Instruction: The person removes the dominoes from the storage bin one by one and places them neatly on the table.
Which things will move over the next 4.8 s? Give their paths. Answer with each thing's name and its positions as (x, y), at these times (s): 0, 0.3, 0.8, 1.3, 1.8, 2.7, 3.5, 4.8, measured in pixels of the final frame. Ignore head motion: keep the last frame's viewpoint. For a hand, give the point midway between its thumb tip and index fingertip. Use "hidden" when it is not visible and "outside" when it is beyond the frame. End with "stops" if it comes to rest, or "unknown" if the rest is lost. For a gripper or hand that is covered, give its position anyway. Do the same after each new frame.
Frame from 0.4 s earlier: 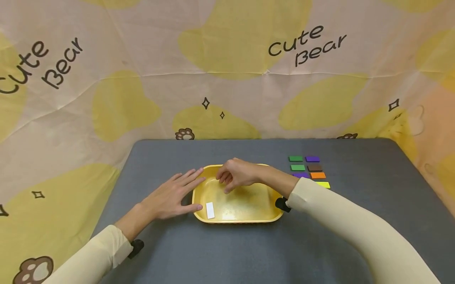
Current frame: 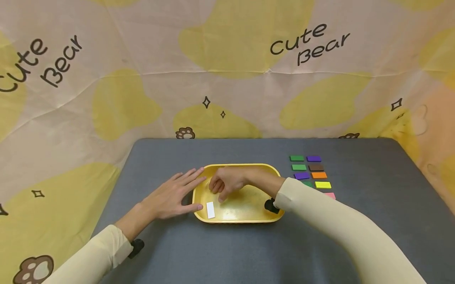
white domino: (210, 210) (210, 210) (211, 211) (215, 213) (214, 212) (224, 212) (254, 205) (304, 207)
right hand: (212, 197) (209, 200) (207, 203) (208, 205) (209, 207) (222, 209) (254, 202) (308, 206)

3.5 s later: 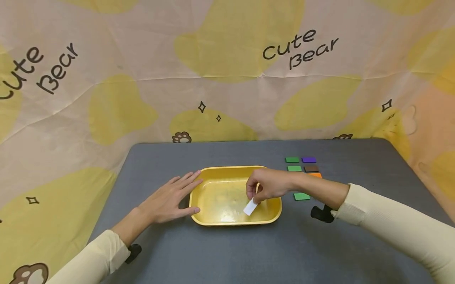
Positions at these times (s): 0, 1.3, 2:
white domino: (250, 207) (300, 207) (307, 208)
right hand: (251, 203) (304, 207) (309, 208)

